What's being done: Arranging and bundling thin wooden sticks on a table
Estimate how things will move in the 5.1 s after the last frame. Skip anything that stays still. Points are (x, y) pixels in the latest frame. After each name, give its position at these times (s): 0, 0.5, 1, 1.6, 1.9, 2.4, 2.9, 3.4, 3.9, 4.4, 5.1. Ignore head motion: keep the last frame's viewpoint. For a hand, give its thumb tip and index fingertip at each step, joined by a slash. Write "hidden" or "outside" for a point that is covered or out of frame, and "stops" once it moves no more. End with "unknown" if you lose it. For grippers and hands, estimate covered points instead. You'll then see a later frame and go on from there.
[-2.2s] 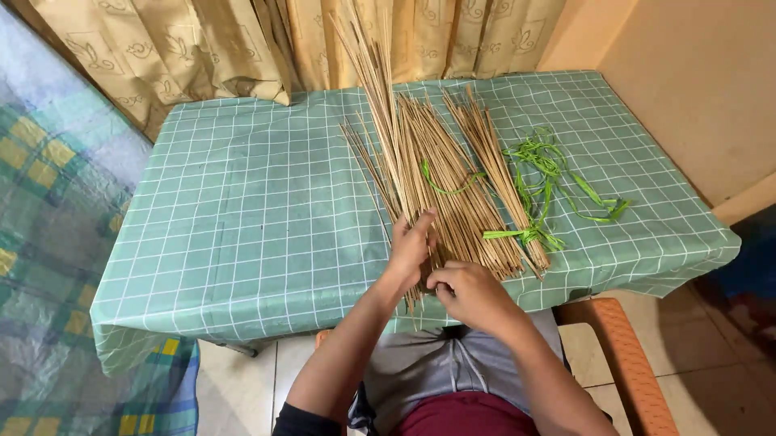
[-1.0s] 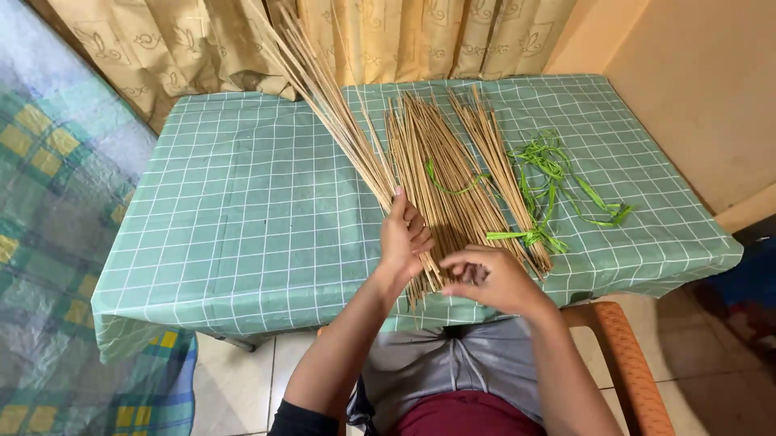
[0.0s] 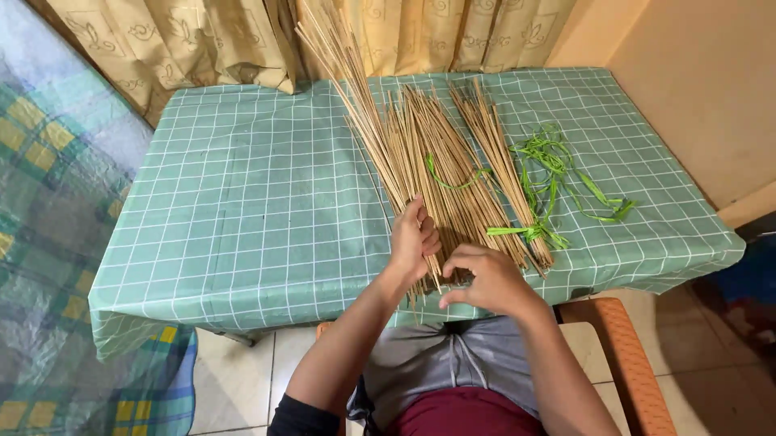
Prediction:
bunch of thin wooden sticks: (373, 140) (388, 139) (383, 137) (401, 132) (406, 131) (408, 137) (405, 136) (406, 138) (406, 138) (406, 134) (389, 132)
few thin wooden sticks: hidden hidden hidden hidden hidden hidden (453, 176) (460, 175) (484, 169) hidden hidden
left hand: (420, 196)/(422, 217) (425, 201)/(428, 220) (421, 197)/(427, 217) (410, 192)/(434, 222) (407, 191)/(432, 222) (404, 195)/(430, 225) (402, 194)/(427, 225) (403, 195)/(429, 225) (401, 194)/(428, 224) (444, 203)/(418, 215) (421, 194)/(430, 217)
right hand: (437, 307)/(448, 280) (430, 299)/(451, 275) (434, 289)/(449, 280) (436, 284)/(449, 271) (429, 281)/(441, 273) (456, 263)/(458, 247) (479, 241)/(475, 221) (493, 236)/(490, 216) (501, 231)/(501, 210) (442, 256)/(441, 240) (447, 249)/(452, 270)

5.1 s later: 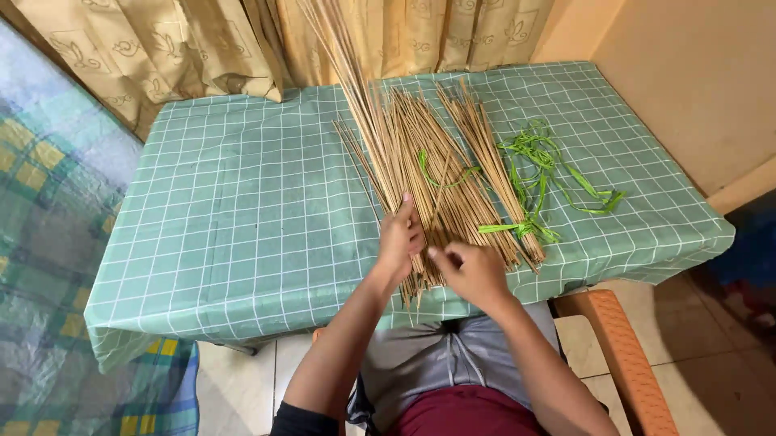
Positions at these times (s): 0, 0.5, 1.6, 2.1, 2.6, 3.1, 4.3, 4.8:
bunch of thin wooden sticks: (371, 136) (369, 135) (382, 143) (394, 138) (390, 142) (376, 143) stops
left hand: (406, 196)/(417, 218) (422, 205)/(410, 219) (430, 198)/(406, 215) (429, 209)/(433, 226) (423, 209)/(431, 217) (417, 193)/(426, 208) (411, 194)/(412, 224) (414, 196)/(415, 228)
right hand: (434, 249)/(442, 270) (424, 265)/(441, 261) (435, 247)/(431, 249) (432, 242)/(429, 252) (426, 257)/(429, 244) (427, 254)/(429, 241) (424, 294)/(429, 269) (429, 271)/(436, 263)

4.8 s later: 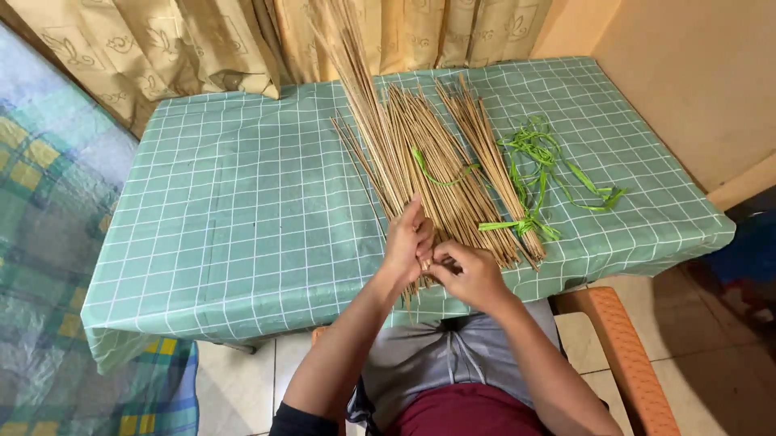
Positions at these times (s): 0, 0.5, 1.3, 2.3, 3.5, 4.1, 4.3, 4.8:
bunch of thin wooden sticks: (376, 133) (363, 133) (376, 139) (368, 143) (386, 141) (358, 133) (361, 134) (351, 133)
left hand: (416, 193)/(417, 226) (369, 187)/(400, 216) (409, 190)/(421, 210) (421, 202)/(400, 212) (414, 204)/(413, 214) (406, 190)/(411, 219) (417, 194)/(416, 224) (408, 191)/(405, 221)
right hand: (430, 268)/(437, 261) (439, 261)/(438, 240) (460, 235)/(459, 216) (430, 251)/(430, 232) (429, 258)/(438, 226) (420, 267)/(424, 248) (421, 280)/(424, 255) (441, 260)/(446, 237)

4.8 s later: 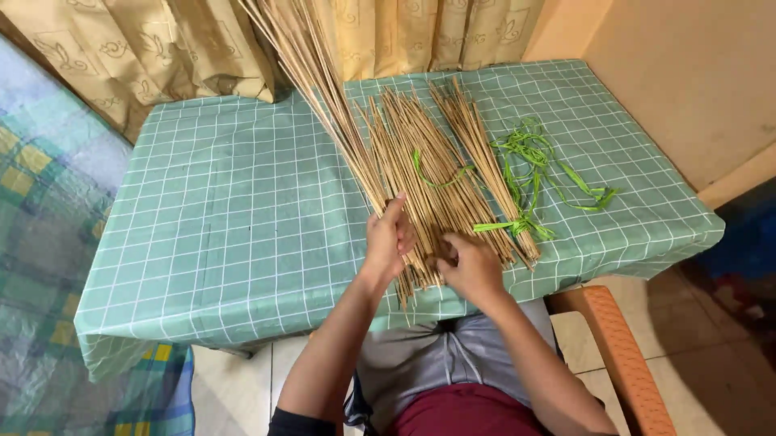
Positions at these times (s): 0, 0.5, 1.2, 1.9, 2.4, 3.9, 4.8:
bunch of thin wooden sticks: (346, 136) (355, 128) (375, 127) (358, 133) (361, 137) (348, 134) (374, 137)
left hand: (404, 192)/(401, 222) (415, 200)/(414, 217) (434, 204)/(417, 221) (416, 196)/(419, 210) (414, 197)/(414, 217) (412, 194)/(411, 209) (426, 199)/(407, 214)
right hand: (437, 260)/(442, 237) (466, 234)/(459, 215) (427, 258)/(426, 237) (424, 272)/(423, 259) (427, 289)/(422, 265) (454, 227)/(454, 196) (429, 248)/(425, 223)

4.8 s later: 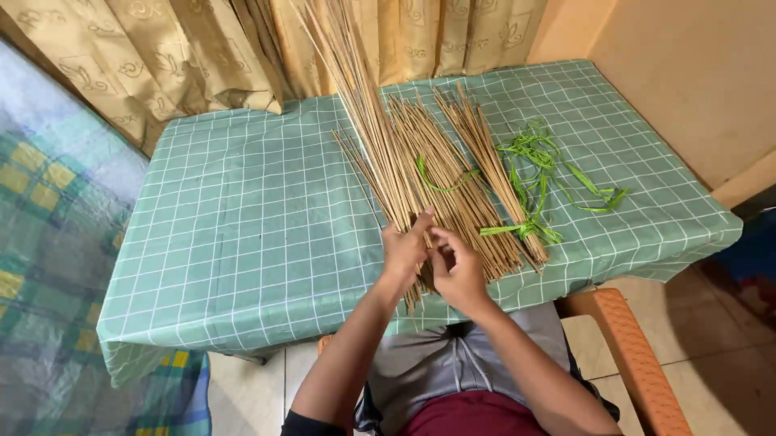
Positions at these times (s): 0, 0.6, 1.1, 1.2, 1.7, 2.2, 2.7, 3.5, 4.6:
bunch of thin wooden sticks: (377, 145) (361, 140) (342, 142) (340, 142) (359, 144) (362, 142) (371, 143) (347, 141) (364, 142)
left hand: (430, 206)/(412, 220) (418, 205)/(398, 217) (406, 199)/(404, 216) (405, 199)/(404, 215) (414, 198)/(412, 228) (420, 205)/(412, 232) (426, 198)/(395, 220) (423, 211)/(425, 221) (420, 207)/(413, 220)
right hand: (434, 254)/(430, 230) (427, 260)/(437, 255) (431, 304)/(432, 284) (429, 293)/(433, 278) (438, 267)/(446, 254) (452, 255)/(451, 260) (430, 257)/(429, 263) (422, 261)/(431, 263) (448, 265)/(444, 243)

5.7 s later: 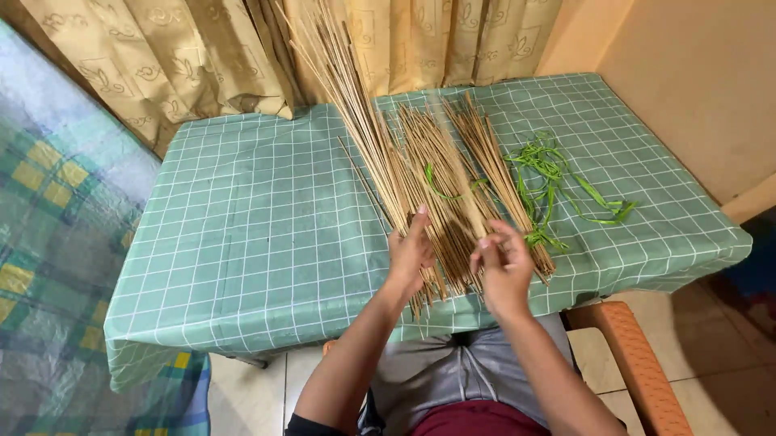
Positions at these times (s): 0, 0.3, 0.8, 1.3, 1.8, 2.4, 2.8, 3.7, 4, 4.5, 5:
bunch of thin wooden sticks: (372, 153) (370, 152) (353, 149) (349, 152) (348, 149) (348, 150) (368, 152) (352, 155) (333, 159) (340, 166) (334, 157)
short green plastic tie: (449, 197) (449, 197) (449, 197) (449, 197) (449, 197) (449, 197) (449, 197) (449, 197) (449, 197) (449, 197) (465, 165)
few thin wooden sticks: hidden hidden hidden hidden hidden (443, 179) (424, 188) hidden hidden hidden hidden
left hand: (427, 208)/(427, 225) (424, 216)/(404, 229) (408, 204)/(419, 238) (414, 204)/(416, 228) (414, 209)/(411, 228) (416, 210)/(414, 231) (433, 207)/(412, 219) (419, 201)/(423, 233) (411, 204)/(421, 238) (416, 210)/(413, 244) (418, 214)/(405, 245)
right hand: (487, 244)/(488, 223) (434, 274)/(432, 257) (422, 293)/(431, 271) (435, 280)/(442, 258) (454, 272)/(452, 252) (479, 250)/(474, 220) (462, 261)/(460, 230) (431, 269)/(431, 269) (438, 270)/(433, 274) (445, 222)/(438, 228) (475, 174)/(469, 179)

